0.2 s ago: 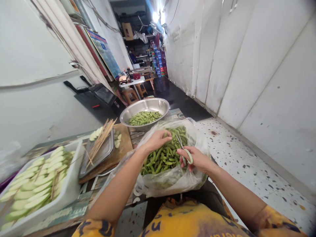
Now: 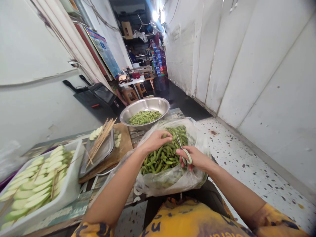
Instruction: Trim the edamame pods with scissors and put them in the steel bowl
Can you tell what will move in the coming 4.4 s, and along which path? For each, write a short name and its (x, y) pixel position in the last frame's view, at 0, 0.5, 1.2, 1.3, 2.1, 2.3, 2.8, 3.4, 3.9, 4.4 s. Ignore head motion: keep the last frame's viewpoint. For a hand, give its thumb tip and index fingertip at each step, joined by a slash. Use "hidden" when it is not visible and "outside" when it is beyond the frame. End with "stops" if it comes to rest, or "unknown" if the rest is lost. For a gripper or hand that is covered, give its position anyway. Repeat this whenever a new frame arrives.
green edamame pod: hidden hidden hidden hidden hidden (165, 137) (167, 138) (166, 138) (154, 139) hidden
left hand: (172, 139)/(173, 139) (174, 145)/(174, 143) (172, 138)/(167, 140) (173, 140)/(167, 141) (166, 142)/(165, 142) (169, 138)/(167, 143) (172, 140)/(170, 142) (172, 140)/(169, 141) (159, 133)/(159, 135) (172, 146)/(173, 145)
right hand: (174, 150)/(179, 156) (174, 154)/(181, 159) (176, 146)/(175, 154) (176, 146)/(176, 155) (178, 146)/(178, 153) (174, 150)/(177, 157) (174, 151)/(179, 157) (173, 149)/(174, 157) (177, 147)/(177, 154) (179, 145)/(178, 152)

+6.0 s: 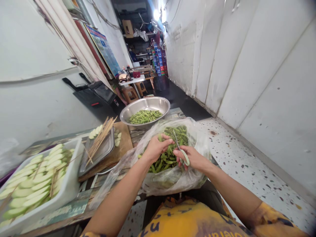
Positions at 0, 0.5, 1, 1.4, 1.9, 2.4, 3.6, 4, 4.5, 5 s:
scissors with pale handles: (180, 149) (183, 148) (185, 149) (186, 150) (181, 154) (179, 154) (179, 153) (182, 150) (182, 153) (179, 156)
green edamame pod: (167, 138) (163, 138) (133, 101) hidden hidden hidden hidden hidden hidden hidden
left hand: (174, 140)/(170, 140) (168, 140)/(168, 140) (142, 103)/(133, 97) (161, 147)/(156, 149) (164, 147)/(163, 146) (169, 148)/(168, 147) (168, 140)/(163, 144) (161, 140)/(158, 139) (168, 147)/(169, 149) (171, 146)/(170, 151)
right hand: (173, 151)/(175, 156) (176, 148)/(177, 154) (179, 149)/(179, 156) (179, 149)/(179, 156) (173, 156)/(178, 161) (171, 156)/(177, 163) (171, 155)/(177, 163) (175, 150)/(177, 157) (174, 156)/(179, 161) (172, 159)/(177, 165)

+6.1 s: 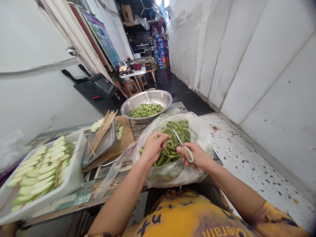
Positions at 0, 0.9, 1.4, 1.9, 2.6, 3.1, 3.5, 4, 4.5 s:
green edamame pod: hidden hidden (172, 140) (171, 142) (169, 134) (171, 136) (158, 138) hidden hidden
left hand: (168, 136)/(165, 137) (170, 137)/(171, 139) (175, 138)/(172, 145) (176, 138)/(173, 145) (170, 129)/(167, 134) (170, 132)/(167, 136) (166, 130)/(165, 131) (173, 139)/(173, 140) (175, 140)/(174, 144)

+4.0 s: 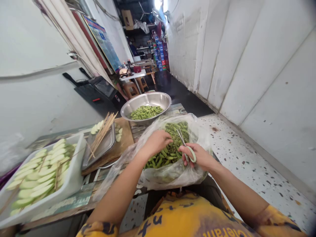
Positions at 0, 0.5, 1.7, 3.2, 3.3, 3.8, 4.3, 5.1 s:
scissors with pale handles: (186, 147) (183, 150) (182, 148) (181, 152) (181, 151) (182, 149) (180, 150) (188, 147)
green edamame pod: hidden hidden hidden (170, 143) (168, 141) (171, 136) (170, 141) hidden
left hand: (172, 141)/(173, 141) (174, 141)/(173, 146) (175, 140)/(170, 140) (174, 143)/(172, 148) (173, 141)/(172, 144) (171, 137)/(166, 136) (172, 141)/(171, 140) (155, 116)/(152, 112)
right hand: (178, 147)/(181, 153) (175, 152)/(182, 158) (174, 149)/(180, 157) (174, 158)/(183, 161) (174, 155)/(182, 160) (175, 150)/(178, 157) (172, 151)/(179, 159) (183, 144)/(180, 152)

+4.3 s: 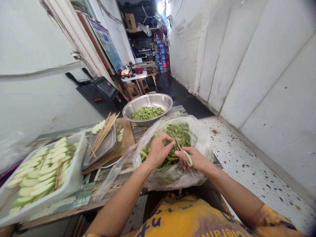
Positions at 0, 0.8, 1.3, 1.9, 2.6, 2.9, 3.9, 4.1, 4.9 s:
scissors with pale handles: (181, 151) (189, 148) (185, 148) (181, 151) (182, 150) (183, 149) (183, 149) (182, 150) (182, 151)
left hand: (173, 142)/(172, 141) (156, 117)/(154, 113) (167, 132)/(167, 138) (175, 140)/(172, 148) (171, 137)/(169, 137) (167, 135)/(165, 135) (170, 140)/(170, 144) unknown
right hand: (173, 152)/(180, 160) (184, 145)/(181, 153) (178, 147)/(178, 154) (173, 154)/(180, 160) (174, 151)/(177, 158) (176, 148)/(178, 156) (176, 149)/(178, 156) (174, 151)/(177, 157) (175, 152)/(178, 158)

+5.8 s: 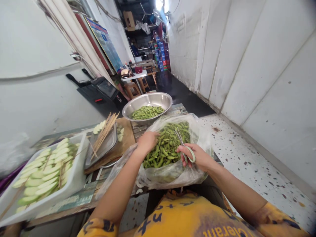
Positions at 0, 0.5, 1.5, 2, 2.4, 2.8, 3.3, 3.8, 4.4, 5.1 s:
green edamame pod: hidden (166, 133) (169, 134) (172, 136) (137, 100) hidden hidden hidden hidden hidden
left hand: (158, 140)/(160, 137) (166, 134)/(168, 134) (170, 130)/(167, 135) (172, 133)/(169, 136) (133, 98)/(133, 96) (161, 137)/(160, 138) (169, 139)/(169, 138) (174, 143)/(173, 142) (171, 136)/(170, 135) (171, 141)/(167, 138)

